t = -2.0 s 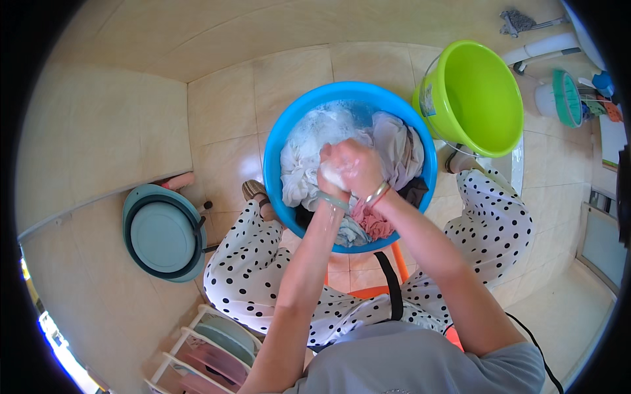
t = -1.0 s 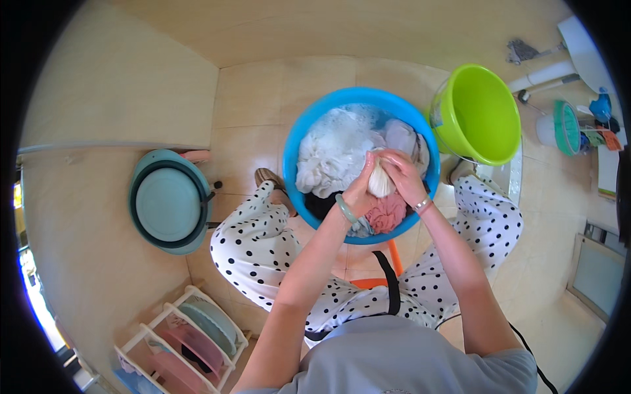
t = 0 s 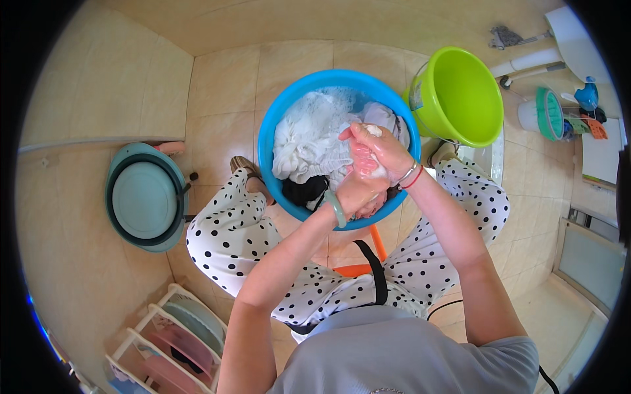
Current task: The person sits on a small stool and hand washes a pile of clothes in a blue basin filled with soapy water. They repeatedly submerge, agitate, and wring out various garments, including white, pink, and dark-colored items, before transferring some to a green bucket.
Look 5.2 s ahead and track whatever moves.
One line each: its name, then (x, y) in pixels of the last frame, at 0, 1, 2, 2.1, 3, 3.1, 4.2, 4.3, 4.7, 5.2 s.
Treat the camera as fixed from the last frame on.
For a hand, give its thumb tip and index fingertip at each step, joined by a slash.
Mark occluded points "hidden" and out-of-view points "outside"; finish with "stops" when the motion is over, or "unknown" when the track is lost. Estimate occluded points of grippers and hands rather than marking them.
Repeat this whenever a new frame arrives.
small cream-white cloth: (374, 158) (355, 136) hidden hidden hidden hidden hidden hidden hidden hidden
pink garment: (373, 205) (373, 205) (373, 205) (373, 205) (369, 179) (367, 180) (370, 168) stops
light blue and white patterned garment: (337, 209) (337, 209) (337, 209) (337, 209) (339, 208) (335, 203) (346, 169) (343, 158) (373, 148) (349, 175)
left hand: (390, 181)/(385, 186) (333, 132)/(342, 131) (305, 145)/(305, 142) (305, 145)/(305, 142) (337, 202)/(336, 195) (332, 192)/(329, 187) (328, 144)/(324, 143) (325, 138)/(322, 134) (341, 172)/(334, 171) (306, 180)/(302, 171)
right hand: (355, 125)/(344, 136) (365, 131)/(359, 122) (362, 142)/(359, 135) (352, 163)/(351, 150) (382, 165)/(382, 153) (372, 181)/(369, 168) (370, 152)/(367, 157) (376, 139)/(369, 143) (397, 117)/(385, 117) (336, 210)/(340, 213)

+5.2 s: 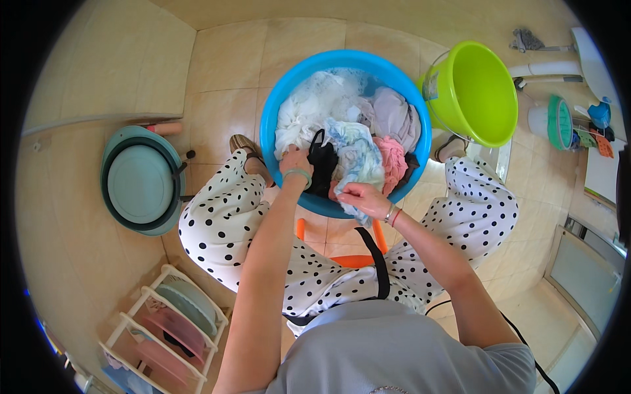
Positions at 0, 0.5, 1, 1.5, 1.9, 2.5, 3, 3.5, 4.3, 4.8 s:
pink garment: (390, 163) (390, 163) (390, 163) (390, 163) (376, 169) (398, 154) (412, 109) (383, 135) (379, 169) (390, 166)
light blue and white patterned garment: (357, 163) (342, 203) (341, 206) (334, 189) (338, 197) (338, 197) (338, 197) (338, 197) (330, 181) (331, 182)
black garment with straps: (321, 164) (350, 165) (323, 183) stops
pale grey-white garment: hidden hidden hidden hidden (351, 156) (351, 156) (351, 156) (351, 156) (351, 156) (353, 170)
left hand: (309, 164)/(305, 154) (338, 148)/(330, 139) (304, 145)/(300, 137) (319, 161)/(321, 145) (303, 151)/(307, 144) (342, 177)/(347, 152) (355, 155)/(360, 152) (353, 159)/(343, 149) (307, 161)/(309, 163) (312, 175)/(314, 173)
right hand: (340, 199)/(344, 202) (366, 148)/(370, 132) (355, 180)/(353, 176) (347, 186)/(345, 180) (382, 168)/(388, 163) (434, 137)/(414, 132) (457, 80)/(430, 63) (430, 115)/(424, 111) (396, 163)/(397, 137) (363, 178)/(363, 165)

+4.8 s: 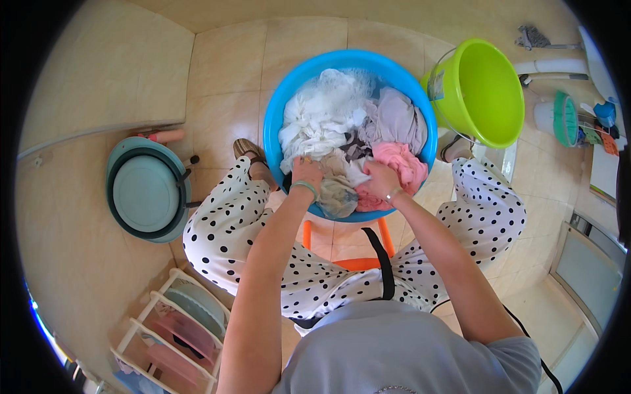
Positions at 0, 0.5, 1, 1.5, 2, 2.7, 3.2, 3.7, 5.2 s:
light blue and white patterned garment: (335, 192) (330, 194) (330, 194) (330, 194) (330, 194) (330, 194) (330, 194) (326, 187) (342, 74)
large white garment: (315, 118) (315, 118) (315, 118) (315, 118) (321, 112) (328, 109) (349, 85) (317, 117) (309, 119)
pale grey-white garment: (358, 172) (376, 170) (372, 170) (363, 174) (365, 154) (369, 172) stops
small pale peach cloth: (331, 159) (333, 158) (349, 129) (363, 132) (342, 157) (348, 181) stops
left hand: (315, 178)/(318, 175) (333, 167)/(338, 161) (344, 107)/(338, 119) (366, 122)/(352, 128) (321, 151)/(312, 142) (334, 75)/(329, 81) (307, 49)/(305, 57) (328, 130)/(322, 106) (321, 86)/(305, 76)
right hand: (367, 180)/(368, 167) (397, 189)/(404, 185) (370, 164)/(376, 137) (368, 165)/(368, 160) (349, 190)/(350, 177) (352, 125)/(361, 93) (405, 91)/(402, 84) (323, 166)/(324, 147) (386, 89)/(389, 71)

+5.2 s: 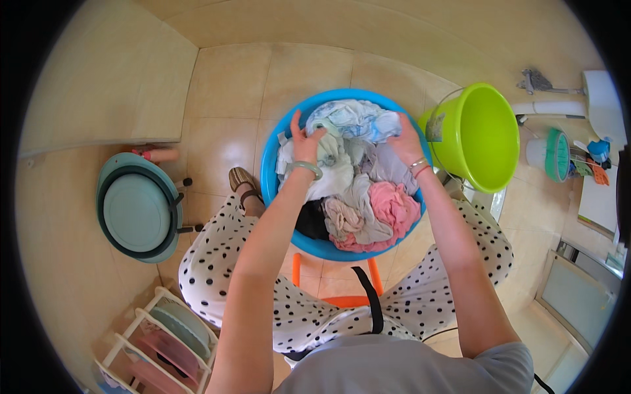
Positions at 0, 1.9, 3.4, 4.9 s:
light blue and white patterned garment: (350, 123) (352, 153) (339, 137) (343, 160)
left hand: (323, 125)/(307, 112) (329, 163)/(342, 162) (334, 146)/(332, 139) (349, 175)/(357, 174)
right hand: (387, 132)/(391, 114) (331, 178)/(340, 184) (348, 140)/(360, 128) (357, 169)/(363, 170)

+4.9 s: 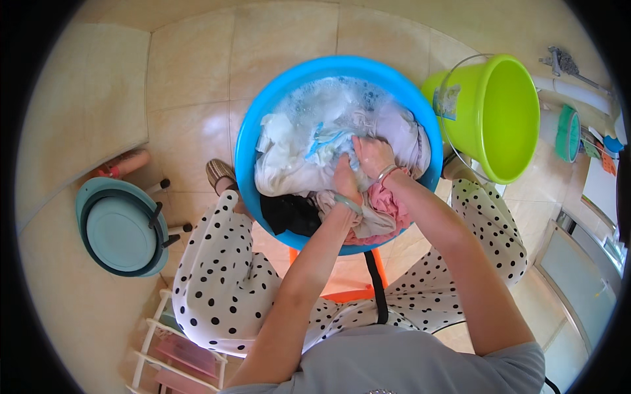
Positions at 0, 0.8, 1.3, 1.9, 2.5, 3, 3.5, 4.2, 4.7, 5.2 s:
light blue and white patterned garment: (333, 145) (332, 145) (332, 115) (338, 118) (339, 136) (341, 135) (341, 137) (342, 139) (346, 141) (329, 106)
left hand: (341, 156)/(350, 152) (338, 162)/(345, 160) (339, 119)/(329, 105) (330, 110)/(333, 105) (337, 149)/(346, 147) (341, 158)/(352, 156) (343, 158)/(354, 155) (343, 161)/(352, 161) (363, 154)/(368, 167) (303, 126)/(304, 110)
right hand: (350, 150)/(357, 150) (331, 184)/(334, 182) (352, 102)/(358, 98) (342, 136)/(342, 131) (355, 142)/(360, 150) (354, 145)/(358, 151) (354, 142)/(359, 151) (345, 163)/(351, 170) (363, 138)/(361, 126) (354, 110)/(364, 94)

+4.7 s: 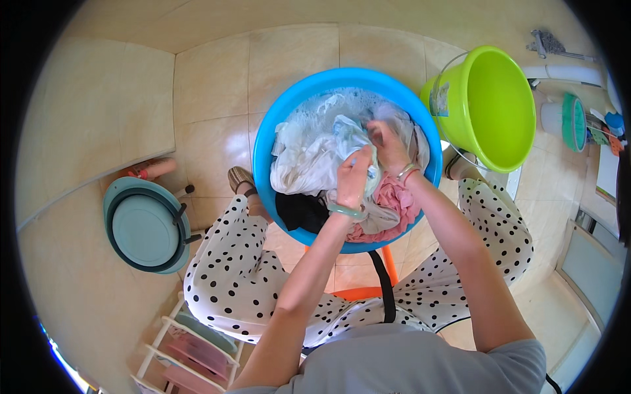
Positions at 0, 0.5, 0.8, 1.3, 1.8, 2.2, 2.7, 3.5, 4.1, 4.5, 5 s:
light blue and white patterned garment: (354, 143) (339, 113) (340, 122) (348, 138) (346, 158) (351, 164) (337, 117) (342, 141) (353, 156) (350, 169) (347, 168)
left hand: (366, 151)/(372, 163) (316, 130)/(316, 116) (335, 142)/(334, 124) (331, 122)/(322, 119) (333, 151)/(346, 149) (329, 153)/(338, 159) (327, 130)/(308, 123) (337, 127)/(339, 122) (344, 156)/(350, 157) (329, 157)/(340, 165) (327, 154)/(337, 164)
right hand: (371, 141)/(369, 130) (361, 116)/(370, 102) (350, 125)/(353, 114) (339, 169)/(338, 157) (338, 151)/(343, 154) (329, 189)/(335, 188) (358, 107)/(364, 100) (339, 170)/(339, 164) (361, 141)/(365, 146) (337, 185)/(342, 185) (336, 185)/(345, 186)

